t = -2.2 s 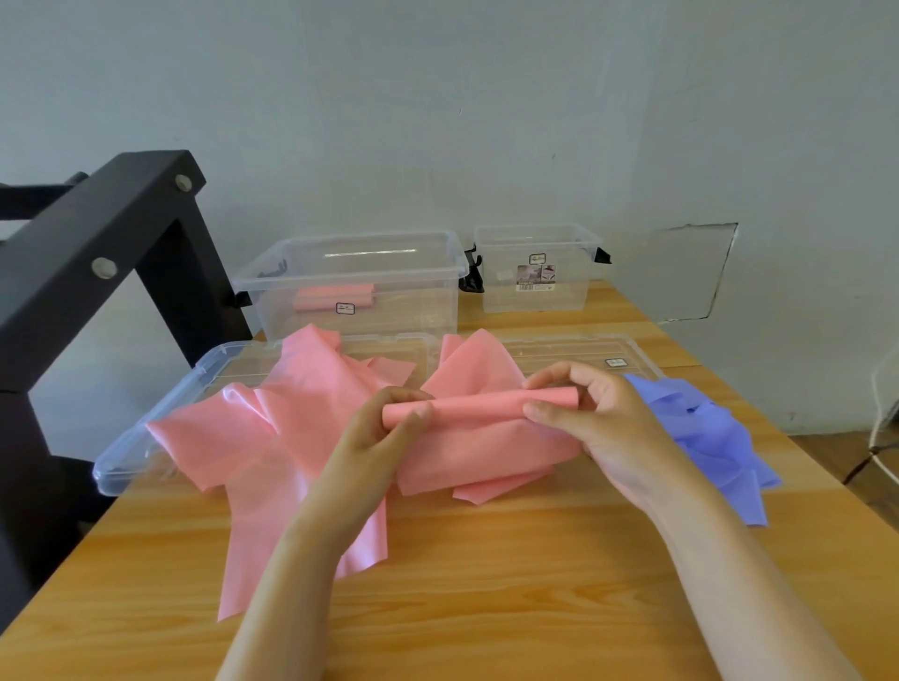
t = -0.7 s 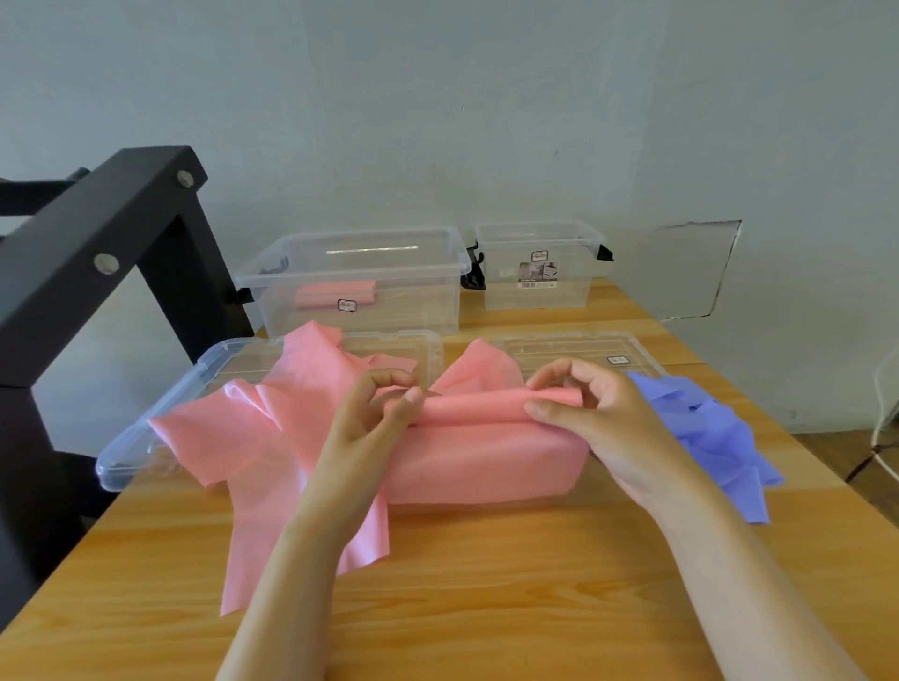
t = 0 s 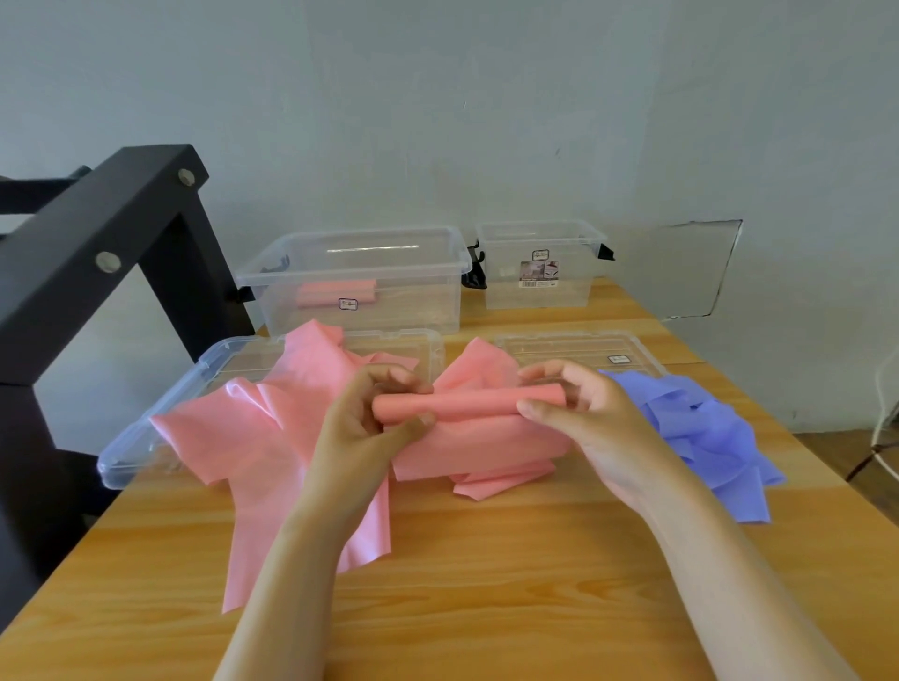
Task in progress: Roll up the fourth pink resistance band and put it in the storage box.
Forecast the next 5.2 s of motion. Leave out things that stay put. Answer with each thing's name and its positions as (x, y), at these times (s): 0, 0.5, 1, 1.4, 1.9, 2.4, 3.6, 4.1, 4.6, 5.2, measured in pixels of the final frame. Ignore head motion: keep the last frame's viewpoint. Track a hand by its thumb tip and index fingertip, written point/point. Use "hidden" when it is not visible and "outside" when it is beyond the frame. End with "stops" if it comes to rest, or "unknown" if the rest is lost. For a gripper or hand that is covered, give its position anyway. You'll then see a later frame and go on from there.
left hand: (430, 420)/(416, 387) (429, 413)/(414, 384) (435, 403)/(427, 395) (421, 391)/(419, 398) (417, 386)/(421, 397) (445, 405)/(425, 403) (446, 408)/(434, 398) (442, 412)/(433, 399) (440, 421)/(421, 393) (434, 407)/(424, 397)
right hand: (511, 403)/(514, 380) (515, 397)/(517, 379) (515, 391)/(515, 380) (505, 410)/(508, 369) (507, 409)/(509, 393) (513, 412)/(516, 389) (514, 409)/(523, 382) (519, 428)/(520, 405) (514, 407)/(519, 397) (512, 408)/(517, 390)

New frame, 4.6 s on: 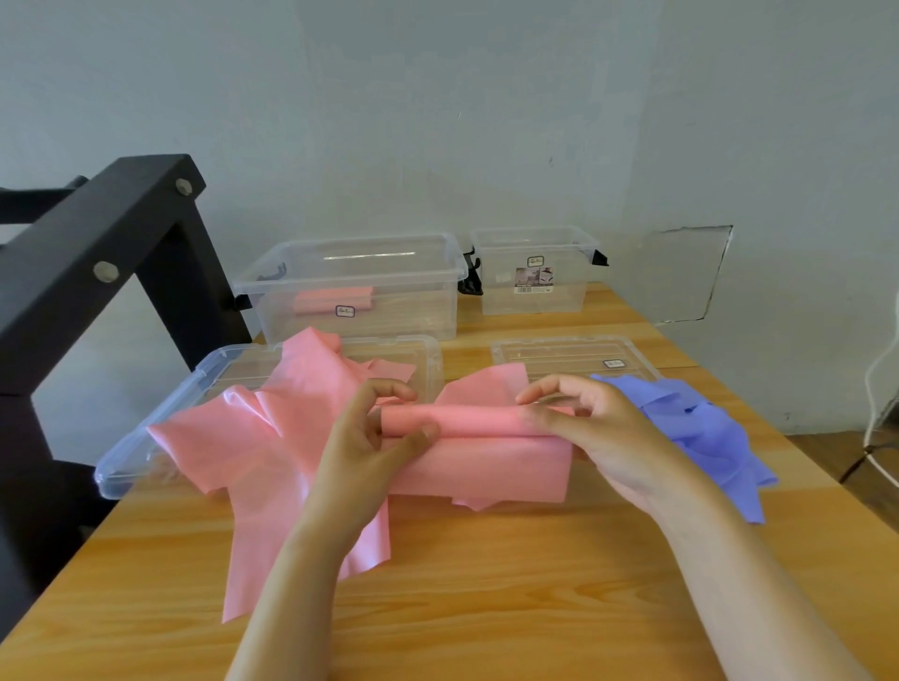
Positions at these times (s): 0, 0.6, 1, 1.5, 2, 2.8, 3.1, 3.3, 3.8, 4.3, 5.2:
pink resistance band: (480, 437) (476, 429) (476, 430) (473, 429) (479, 437) (487, 404) (483, 280) (487, 69) (472, 58) (466, 291) (468, 420)
left hand: (438, 427)/(419, 400) (432, 413)/(422, 403) (430, 418)/(427, 402) (445, 413)/(414, 390) (435, 416)/(419, 399) (436, 371)/(426, 358) (429, 169)/(413, 152) outside outside (399, 191)/(396, 182) (409, 338)/(403, 332)
right hand: (511, 413)/(516, 403) (509, 414)/(514, 396) (508, 415)/(512, 399) (504, 408)/(514, 381) (518, 401)/(522, 378) (525, 362)/(531, 321) (537, 173)/(554, 132) outside outside (503, 193)/(513, 168) (486, 322)/(505, 284)

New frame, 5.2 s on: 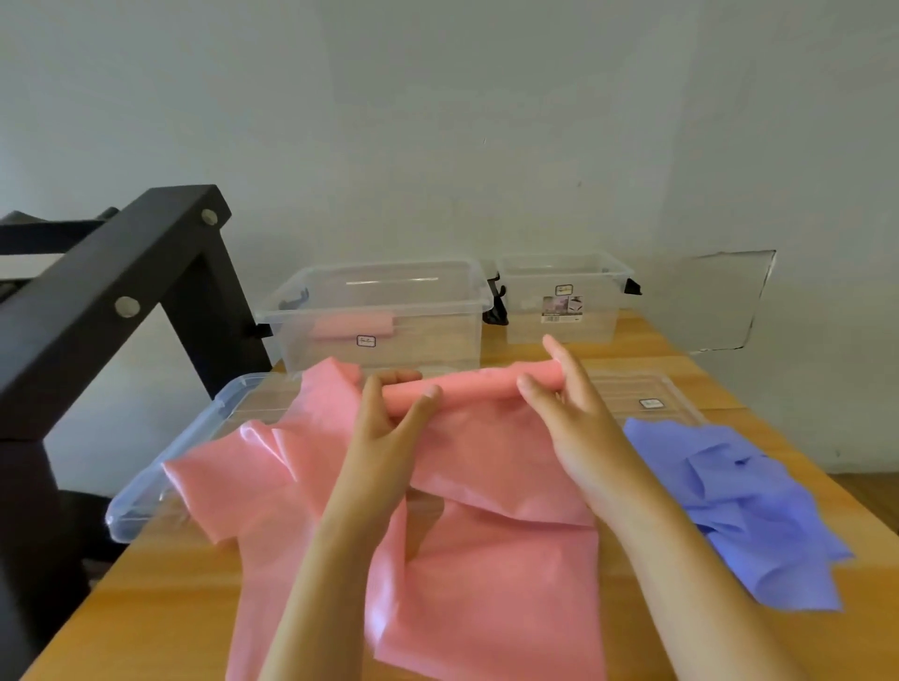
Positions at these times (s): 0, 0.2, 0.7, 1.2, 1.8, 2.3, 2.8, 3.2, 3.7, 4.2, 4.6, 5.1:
pink resistance band: (494, 477) (494, 473) (499, 476) (500, 488) (502, 490) (504, 484) (500, 482) (503, 481) (498, 472) (498, 470) (498, 455) (505, 455)
left hand: (432, 385)/(425, 377) (431, 390)/(422, 387) (450, 392)/(434, 385) (461, 424)/(426, 394) (444, 398)/(439, 392) (450, 399)/(442, 393) (452, 410)/(434, 383) (462, 409)/(443, 391) (458, 419)/(436, 394) (458, 419)/(424, 382) (454, 416)/(432, 383) (455, 399)/(445, 394)
right hand: (515, 369)/(535, 325) (506, 384)/(519, 336) (524, 409)/(524, 383) (516, 419)/(523, 397) (531, 406)/(539, 388) (532, 410)/(541, 381) (537, 411)/(542, 374) (538, 414)/(544, 379) (529, 419)/(536, 379) (532, 404)/(536, 392) (537, 403)/(542, 370) (542, 400)/(553, 358)

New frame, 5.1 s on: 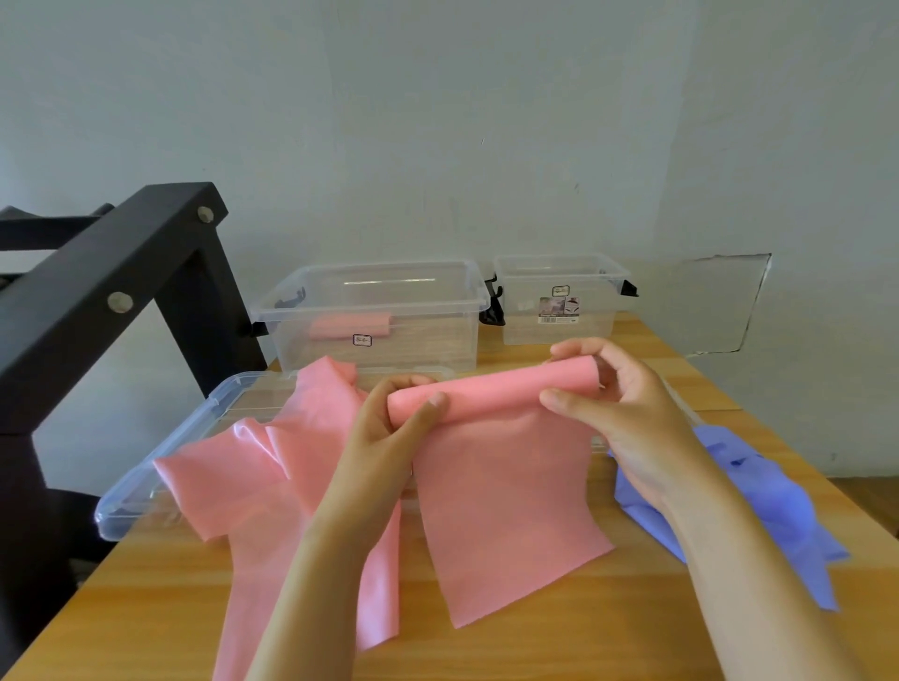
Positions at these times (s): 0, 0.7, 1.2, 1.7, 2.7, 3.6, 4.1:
pink resistance band: (500, 452) (501, 445) (491, 452) (476, 461) (479, 461) (483, 467) (490, 467)
left hand: (451, 395)/(440, 391) (463, 409)/(442, 380) (446, 394)/(448, 389) (430, 383)/(438, 385) (431, 386)/(442, 386) (430, 385)/(430, 399) (435, 405)/(420, 392)
right hand: (538, 396)/(549, 354) (543, 373)/(543, 345) (514, 407)/(532, 326) (509, 417)/(506, 397) (513, 409)/(527, 391) stops

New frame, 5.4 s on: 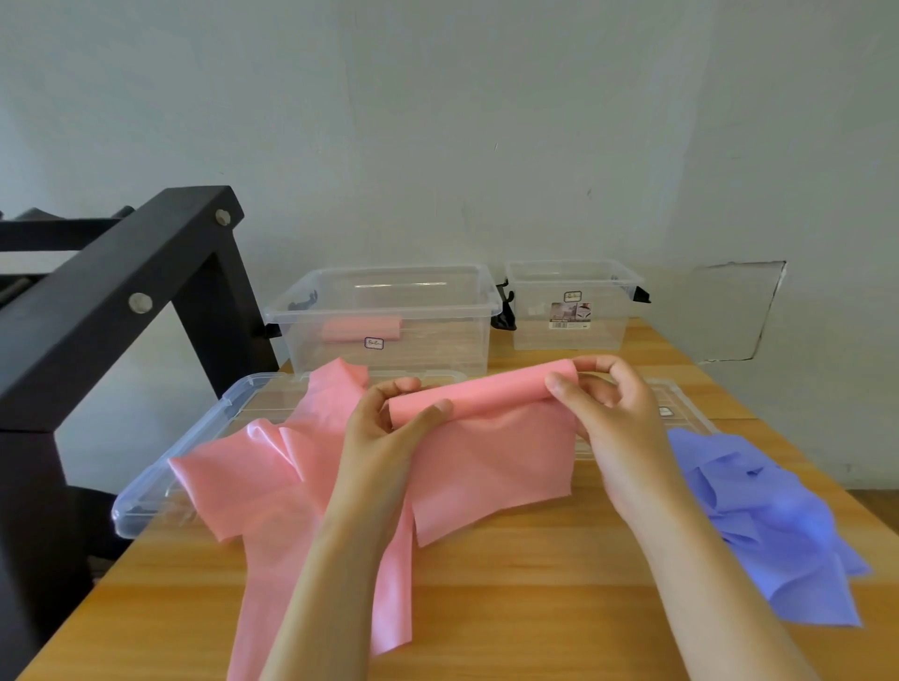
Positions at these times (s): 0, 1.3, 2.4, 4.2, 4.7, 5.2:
pink resistance band: (489, 428) (496, 438) (487, 403) (365, 333) (363, 337) (360, 340)
right hand: (547, 373)/(564, 361) (539, 412)/(545, 399) (532, 412)/(538, 372) (397, 340)/(402, 336) (397, 345)/(397, 335) (389, 343)/(399, 329)

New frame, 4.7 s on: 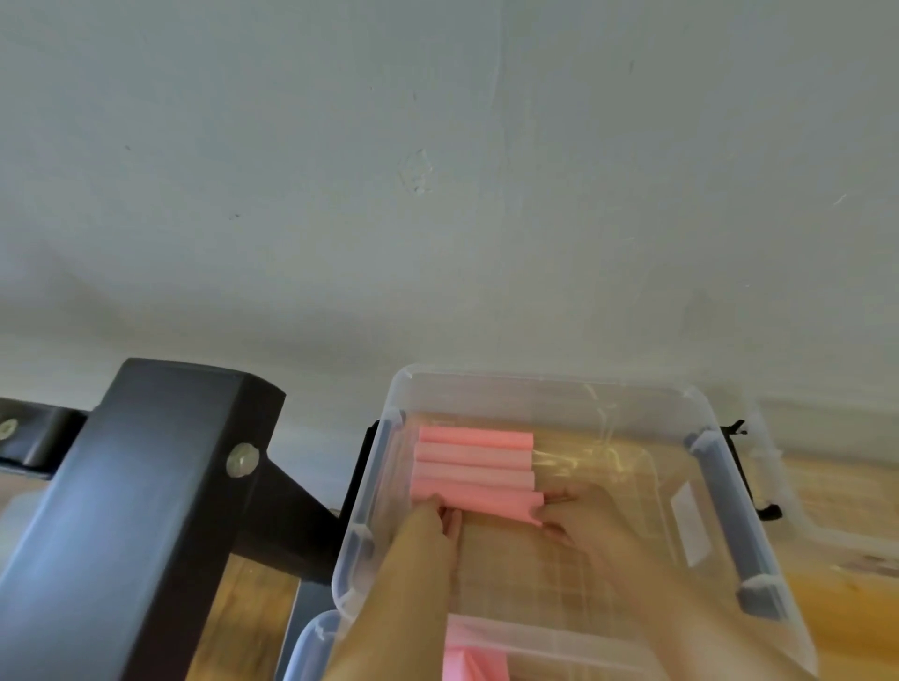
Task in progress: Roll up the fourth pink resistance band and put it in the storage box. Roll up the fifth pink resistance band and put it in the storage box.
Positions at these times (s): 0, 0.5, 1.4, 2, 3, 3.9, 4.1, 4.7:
pink resistance band: (479, 500) (475, 502) (501, 519) (501, 519) (501, 519) hidden hidden hidden
pink resistance band: (475, 660) (475, 660) (475, 660) (475, 660) (470, 659) outside outside outside
left hand: (447, 500)/(444, 496) (435, 515)/(435, 508) (543, 520)/(528, 461) outside outside unknown
right hand: (533, 522)/(532, 502) (520, 513)/(538, 496) (574, 504)/(567, 464) outside outside unknown

